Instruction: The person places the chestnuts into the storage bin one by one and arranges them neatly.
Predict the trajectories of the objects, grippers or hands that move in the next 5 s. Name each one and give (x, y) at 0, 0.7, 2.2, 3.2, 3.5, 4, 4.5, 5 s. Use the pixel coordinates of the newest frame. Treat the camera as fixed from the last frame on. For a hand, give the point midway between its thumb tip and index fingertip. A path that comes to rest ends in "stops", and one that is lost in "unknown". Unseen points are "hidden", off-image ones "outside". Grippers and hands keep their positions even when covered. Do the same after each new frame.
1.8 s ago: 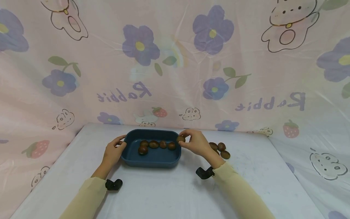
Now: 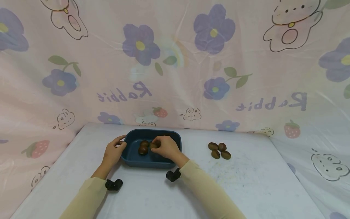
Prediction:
right hand: (152, 148) (152, 150) (151, 151) (153, 151) (152, 150) (153, 149) (161, 146) (170, 144)

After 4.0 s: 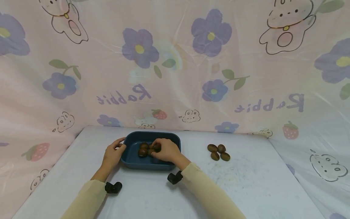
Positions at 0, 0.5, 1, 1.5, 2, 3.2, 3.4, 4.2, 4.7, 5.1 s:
brown chestnut: (215, 156) (215, 156) (215, 156) (215, 156) hidden (215, 155) (215, 155) (214, 155) (212, 153) (209, 152)
right hand: (153, 151) (161, 147) (169, 145) (180, 146) (193, 150) (215, 156) (215, 156) (216, 157) (214, 155) (210, 153)

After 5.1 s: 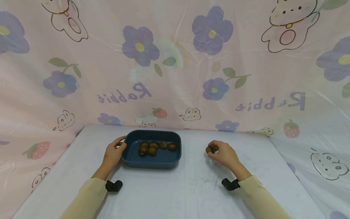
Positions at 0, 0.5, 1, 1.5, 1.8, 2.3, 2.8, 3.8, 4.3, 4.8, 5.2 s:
brown chestnut: (209, 150) (203, 148) (197, 146) (188, 144) (181, 143) (174, 143) (164, 145) (161, 150) stops
right hand: (211, 151) (204, 149) (198, 148) (189, 145) (182, 145) (174, 144) (165, 146) (161, 151) stops

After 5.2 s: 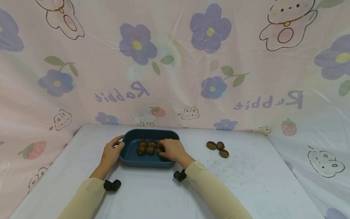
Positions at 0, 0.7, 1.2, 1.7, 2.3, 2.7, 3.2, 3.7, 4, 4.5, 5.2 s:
right hand: (160, 151) (160, 152) (160, 152) (160, 152) (159, 151) (159, 147) (167, 142) (178, 142) (186, 142) (202, 145) (221, 150)

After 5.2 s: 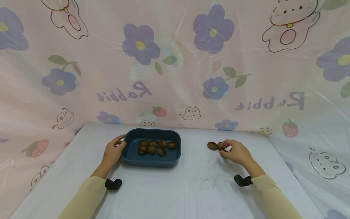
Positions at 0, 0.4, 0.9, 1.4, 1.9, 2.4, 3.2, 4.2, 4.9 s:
brown chestnut: (224, 153) (225, 153) (225, 153) (225, 153) (221, 151) (212, 148) (195, 144) (177, 143) (171, 149)
right hand: (223, 151) (225, 153) (226, 154) (225, 154) (221, 151) (212, 149) (196, 145) (175, 145) (171, 149)

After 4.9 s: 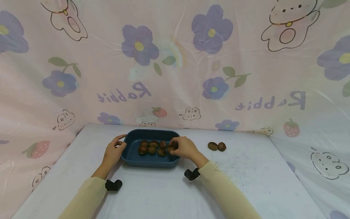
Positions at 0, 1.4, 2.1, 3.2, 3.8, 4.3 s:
right hand: (171, 150) (171, 152) (171, 153) (173, 149) (183, 144) (194, 143)

